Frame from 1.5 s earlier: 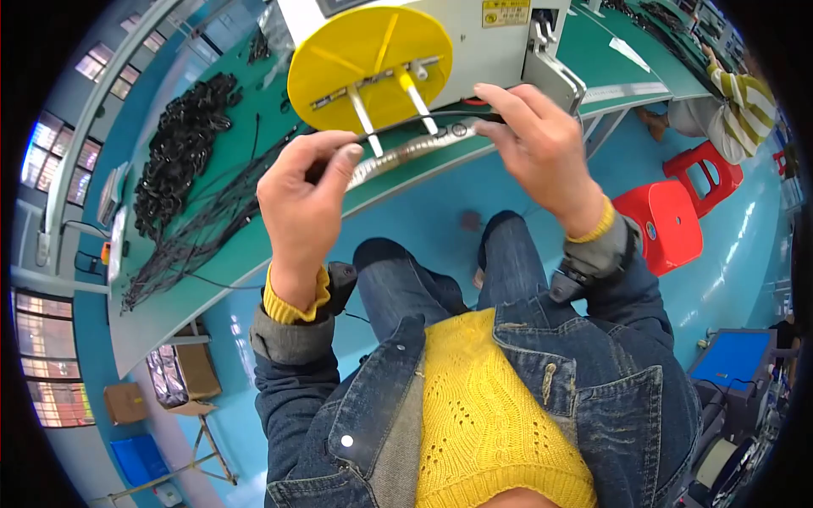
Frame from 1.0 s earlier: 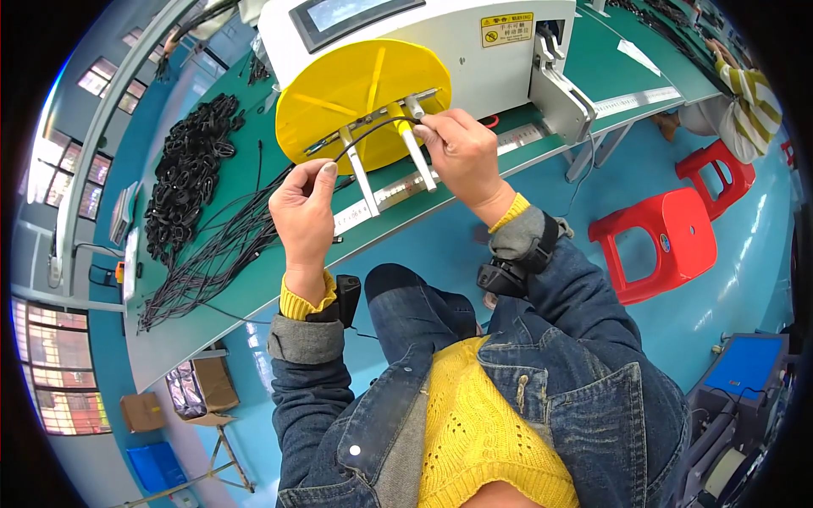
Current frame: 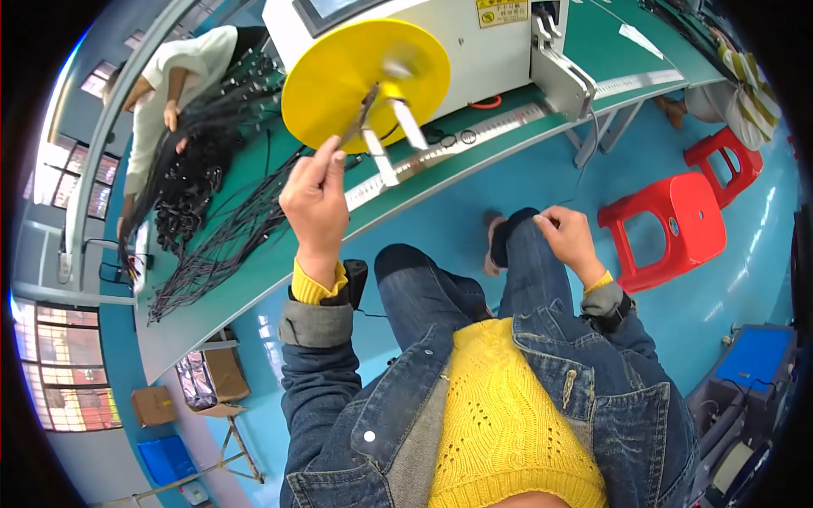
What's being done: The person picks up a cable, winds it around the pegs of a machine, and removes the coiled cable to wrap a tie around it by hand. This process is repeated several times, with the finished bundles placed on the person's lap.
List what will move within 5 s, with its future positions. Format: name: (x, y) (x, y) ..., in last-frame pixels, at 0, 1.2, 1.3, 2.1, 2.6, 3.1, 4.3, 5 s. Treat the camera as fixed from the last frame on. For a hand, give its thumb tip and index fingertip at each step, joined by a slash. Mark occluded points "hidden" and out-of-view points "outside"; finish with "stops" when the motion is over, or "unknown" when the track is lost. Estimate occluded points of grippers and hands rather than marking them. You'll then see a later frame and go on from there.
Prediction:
black cable: (360, 123) (393, 130) (388, 132) (400, 135) (441, 240) (445, 272) (428, 238) (421, 233)
small black elastic tie: (466, 136) (466, 136) (466, 136) (466, 136) (466, 136) (466, 136) (469, 138) (452, 253)
left hand: (338, 156)/(333, 142) (389, 151)/(355, 120) (377, 142)/(334, 109) (399, 153)/(385, 140) (424, 214)/(435, 223) (466, 264)/(458, 280) (450, 237)/(450, 241) (447, 238)/(443, 240)
right hand: (538, 219)/(543, 220) (424, 154)/(436, 126) (415, 144)/(426, 97) (403, 145)/(418, 115) (455, 224)/(454, 208) (461, 253)/(457, 240) (469, 146)/(470, 134) (466, 262)/(462, 274)

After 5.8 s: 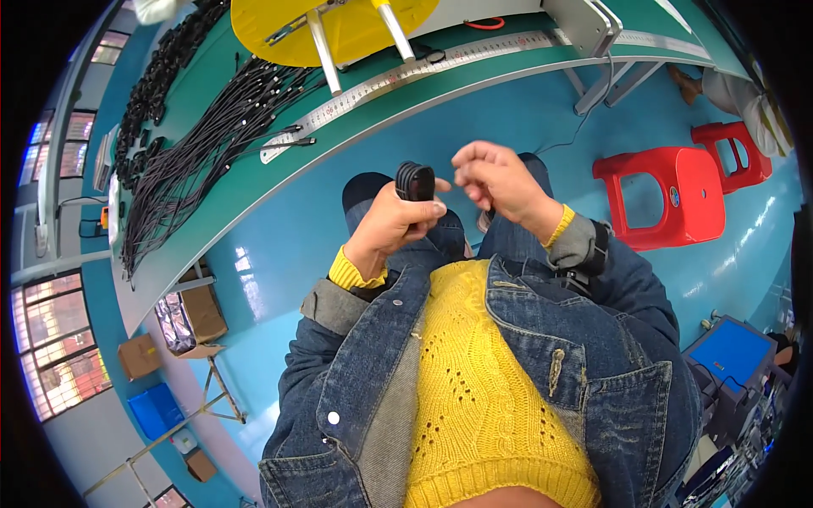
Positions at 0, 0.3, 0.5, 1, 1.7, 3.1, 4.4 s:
black cable: (414, 184) (432, 196) (427, 198) (429, 203) (235, 158) hidden hidden
black cable: hidden hidden hidden hidden hidden (295, 269) (332, 16)
left hand: (440, 205)/(443, 198) (425, 182)/(452, 190) (414, 178)/(443, 191) (444, 216)/(449, 212) (260, 179)/(265, 182) (367, 235)/(365, 230) (318, 29)/(317, 23)
right hand: (459, 167)/(454, 162) (427, 182)/(436, 170) (427, 185)/(440, 174) (424, 192)/(434, 182) (426, 216)/(443, 228) (446, 188)/(445, 181) (412, 26)/(425, 28)

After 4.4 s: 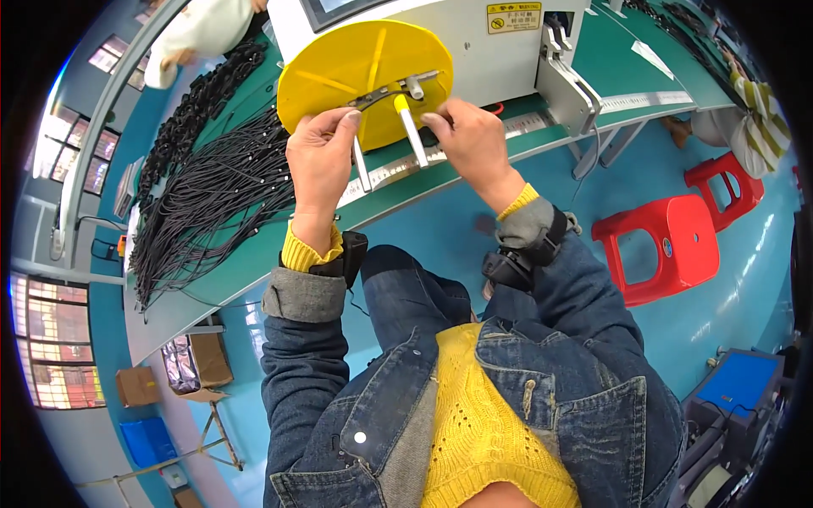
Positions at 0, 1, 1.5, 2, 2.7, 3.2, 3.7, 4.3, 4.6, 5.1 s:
black cable: (366, 107) (378, 133) (387, 138) (395, 136) (411, 163) (429, 277) (433, 292) (435, 288) (435, 290) (420, 251)
left hand: (354, 120)/(353, 113) (348, 169)/(343, 148) (362, 159)/(355, 129) (376, 158)/(346, 109) (411, 182)/(388, 177) (436, 247)/(453, 254) (452, 279)/(451, 299) (452, 300)/(447, 309) (454, 305)/(448, 310) (443, 257)/(440, 263)
right hand: (432, 121)/(443, 122) (485, 234)/(492, 235) (439, 168)/(446, 168) (405, 156)/(422, 94) (408, 177)/(426, 153) (433, 261)/(438, 245) (443, 274)/(445, 260) (444, 283)/(436, 271) (439, 282)/(431, 266) (442, 154)/(446, 146)

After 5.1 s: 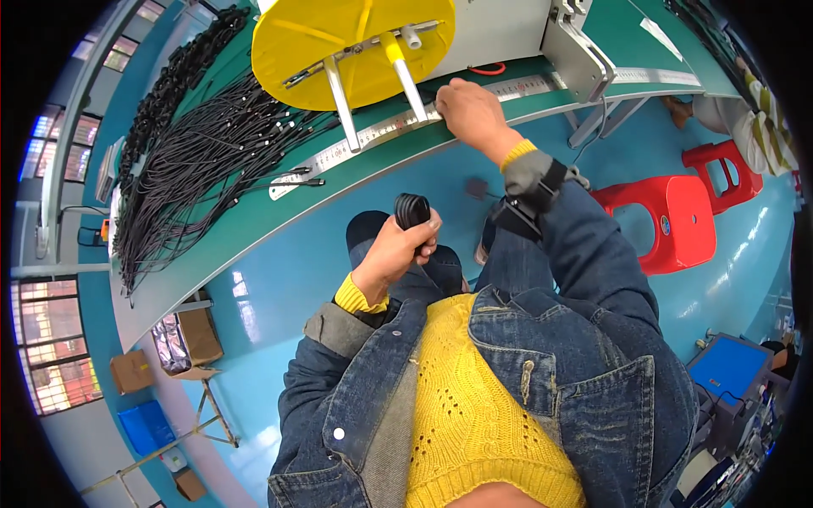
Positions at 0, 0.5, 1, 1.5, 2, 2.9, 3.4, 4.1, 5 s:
black cable: (412, 215) (389, 206) (418, 226) (406, 225) (411, 229) (406, 246) (409, 247) (420, 252) (424, 247)
small black elastic tie: (440, 107) (417, 213) (440, 196) hidden hidden hidden hidden hidden hidden
left hand: (436, 221)/(433, 228) (417, 207)/(417, 211) (442, 241)/(437, 244) (433, 243)/(431, 238) (426, 235)/(440, 238) (391, 222)/(425, 239) (420, 249)/(430, 259) (413, 236)/(431, 253) (416, 218)/(434, 258)
right hand: (436, 111)/(441, 103) (430, 218)/(429, 226) (446, 224)/(427, 198) (433, 202)/(434, 198) (405, 202)/(422, 201) (417, 229)/(416, 217) (423, 236)/(429, 226) (435, 233)/(440, 225) (436, 238)/(444, 231)

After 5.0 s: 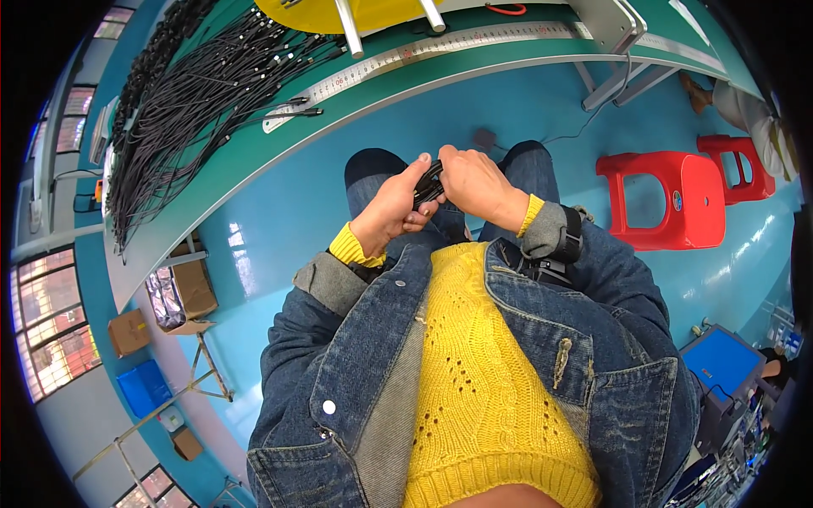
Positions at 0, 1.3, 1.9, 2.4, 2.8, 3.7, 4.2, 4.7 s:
black cable: (428, 185) (428, 210) hidden hidden hidden hidden hidden hidden
black cable: hidden hidden (257, 117) (325, 136) (348, 43) (332, 4) outside (381, 5)
left hand: (422, 153)/(439, 198) (447, 223)/(437, 222) (256, 115)/(247, 110) (307, 144)/(307, 127) (346, 61)/(345, 37) (323, 17)/(323, 14) (315, 21)/(308, 11) (330, 51)/(323, 28)
right hand: (442, 177)/(451, 171) (415, 193)/(437, 192) (447, 198)/(458, 200) (459, 111)/(457, 67) (481, 36)/(475, 4) (477, 109)/(484, 109) (502, 150)/(506, 152) (498, 152)/(504, 154)

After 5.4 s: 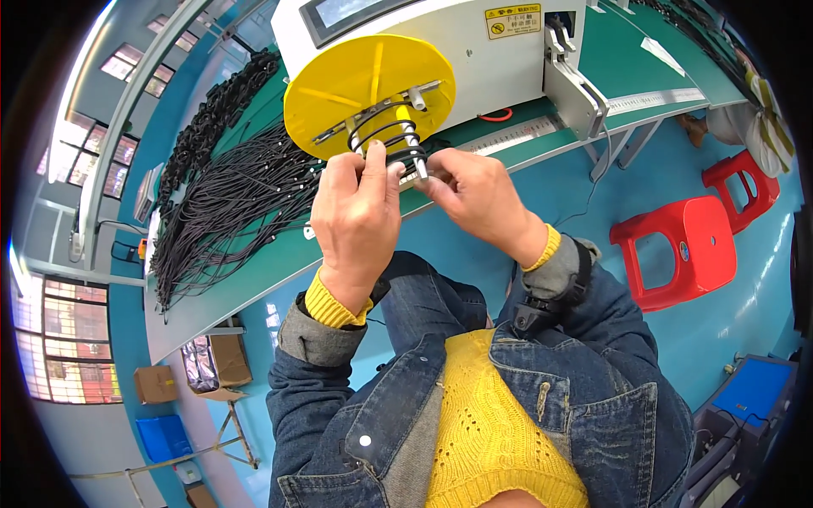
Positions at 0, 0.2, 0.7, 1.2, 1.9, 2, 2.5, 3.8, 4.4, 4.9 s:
black cable: (387, 140) (387, 142) (387, 146) (386, 145) (385, 143) (386, 144) (399, 141) (409, 155) (431, 206) (433, 270)
left hand: (395, 171)/(379, 146) (396, 177)/(381, 155) (385, 183)/(373, 158) (366, 189)/(365, 163) (362, 195)/(366, 167) (365, 190)/(345, 153) (400, 175)/(364, 125) (400, 173)/(386, 148) (429, 229)/(413, 204) (449, 262)/(459, 259)
right hand: (429, 174)/(435, 170) (419, 163)/(426, 166) (419, 164)/(432, 170) (418, 187)/(412, 194) (435, 155)/(440, 153) (438, 154)/(446, 154) (440, 161)/(449, 154) (412, 179)/(419, 140) (427, 206)/(433, 186) (434, 261)/(435, 247)

